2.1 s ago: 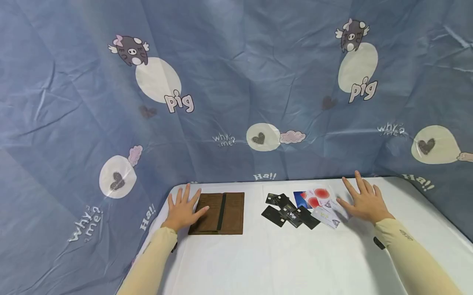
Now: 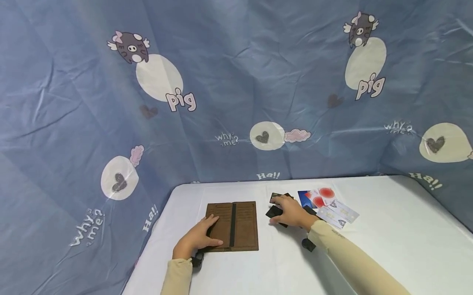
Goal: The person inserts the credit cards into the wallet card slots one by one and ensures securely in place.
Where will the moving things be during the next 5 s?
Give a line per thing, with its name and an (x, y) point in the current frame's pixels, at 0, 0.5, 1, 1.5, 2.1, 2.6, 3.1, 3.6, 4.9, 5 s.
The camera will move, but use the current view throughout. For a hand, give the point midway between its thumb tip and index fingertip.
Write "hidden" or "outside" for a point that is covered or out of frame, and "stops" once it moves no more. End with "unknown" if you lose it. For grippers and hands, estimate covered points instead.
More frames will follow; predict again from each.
plain black chip card: (278, 216) (277, 216) (276, 219) (275, 218) (276, 217) (271, 212) (255, 206) (238, 205) (224, 211) (224, 212)
right hand: (266, 212) (267, 213) (267, 213) (265, 218) (265, 213) (262, 202) (251, 197) (237, 197) (223, 206) (222, 207)

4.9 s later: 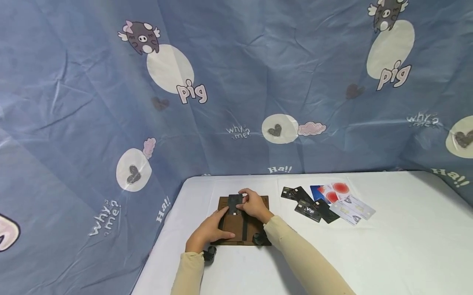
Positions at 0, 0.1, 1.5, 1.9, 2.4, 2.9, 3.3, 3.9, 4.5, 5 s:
plain black chip card: (235, 205) (235, 206) (235, 208) (235, 209) (235, 210) (234, 211) (234, 212) (233, 213) (233, 214) hidden
right hand: (233, 200) (233, 200) (232, 206) (232, 208) (232, 210) (233, 211) (232, 212) (232, 214) (231, 216) (232, 218)

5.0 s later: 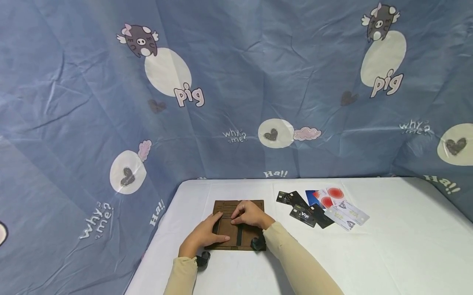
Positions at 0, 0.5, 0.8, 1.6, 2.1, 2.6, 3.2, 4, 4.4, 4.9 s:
right hand: (227, 222) (227, 222) (226, 222) (226, 214) (245, 206) (268, 196) (295, 191) (310, 193) (313, 194) (316, 195)

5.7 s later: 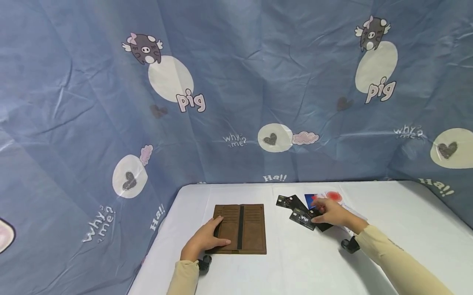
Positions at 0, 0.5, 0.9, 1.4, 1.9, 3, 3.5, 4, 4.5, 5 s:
black VIP card: (303, 219) (303, 218) (302, 219) (299, 219) (301, 219) (294, 216) (283, 210) (276, 201) (269, 200) (264, 194)
right hand: (306, 214) (298, 216) (294, 216) (292, 219) (290, 212) (284, 204) (275, 202) (270, 199) (264, 194) (262, 191)

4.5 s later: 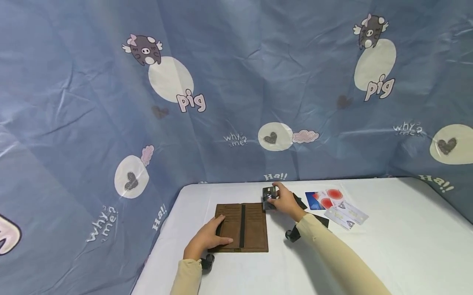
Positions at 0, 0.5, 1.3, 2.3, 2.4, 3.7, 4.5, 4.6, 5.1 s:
black VIP card: (270, 198) (265, 192) (245, 198) (234, 208) stops
right hand: (265, 192) (263, 189) (244, 194) (233, 204) (233, 203) (231, 203) (231, 207) stops

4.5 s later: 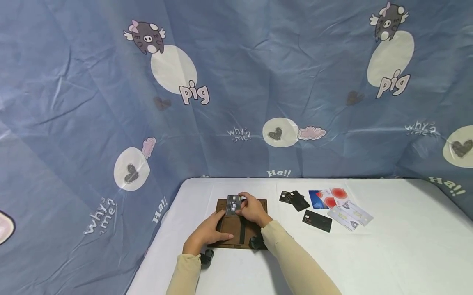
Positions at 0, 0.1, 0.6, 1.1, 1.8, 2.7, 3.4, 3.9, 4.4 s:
black VIP card: (234, 206) (234, 206) (233, 206) (233, 209) (233, 211) (232, 214) stops
right hand: (232, 203) (232, 203) (233, 204) (232, 207) (232, 210) (231, 213) (231, 214) (231, 214) (230, 209)

